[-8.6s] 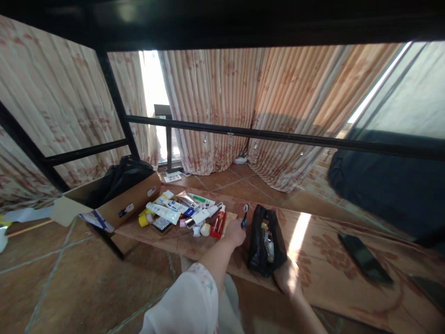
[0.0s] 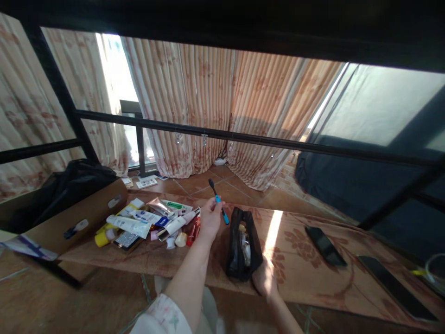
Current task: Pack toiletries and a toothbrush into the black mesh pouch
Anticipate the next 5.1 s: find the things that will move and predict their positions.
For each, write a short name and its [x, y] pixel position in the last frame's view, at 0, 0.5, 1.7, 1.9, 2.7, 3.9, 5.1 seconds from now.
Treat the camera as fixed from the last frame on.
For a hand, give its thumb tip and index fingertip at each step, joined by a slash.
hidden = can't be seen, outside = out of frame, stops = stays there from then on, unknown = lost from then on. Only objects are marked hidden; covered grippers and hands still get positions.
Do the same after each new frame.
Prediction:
blue and black toothbrush: [218, 201] [221, 209] [218, 206] [219, 207] [219, 210] [226, 217] hidden
left hand: [224, 202]/[222, 201] [222, 205]/[224, 204] [218, 210]/[222, 214] [218, 212]/[223, 216] [219, 213]/[224, 216] [233, 213]/[228, 214] [246, 240]/[240, 232]

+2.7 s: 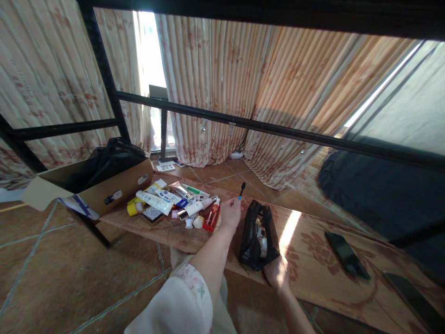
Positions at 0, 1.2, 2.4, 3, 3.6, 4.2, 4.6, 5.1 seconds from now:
blue and black toothbrush: [239, 198] [247, 205] hidden hidden hidden hidden hidden hidden
left hand: [239, 201]/[244, 204] [255, 203]/[248, 203] [264, 231]/[258, 223] [258, 217]/[259, 212] [251, 219]/[254, 222] [252, 218]/[255, 223] [259, 219]/[255, 225] [246, 220]/[250, 224]

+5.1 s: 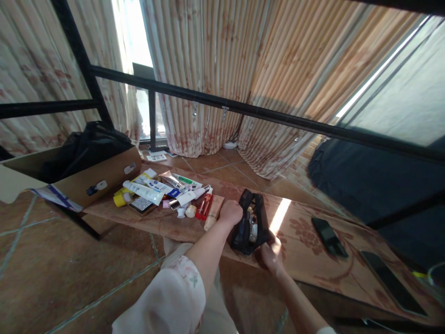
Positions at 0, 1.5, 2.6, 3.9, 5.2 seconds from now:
black mesh pouch: [251, 224] [255, 216] [263, 219] [261, 215] [256, 216]
left hand: [238, 209]/[242, 212] [243, 195]/[245, 196] [259, 214]/[251, 223] [258, 245]/[258, 247] [243, 244]/[243, 220]
right hand: [260, 233]/[257, 233] [263, 209]/[262, 213] [263, 254]/[260, 254] [280, 237]/[282, 247] [258, 248]/[255, 240]

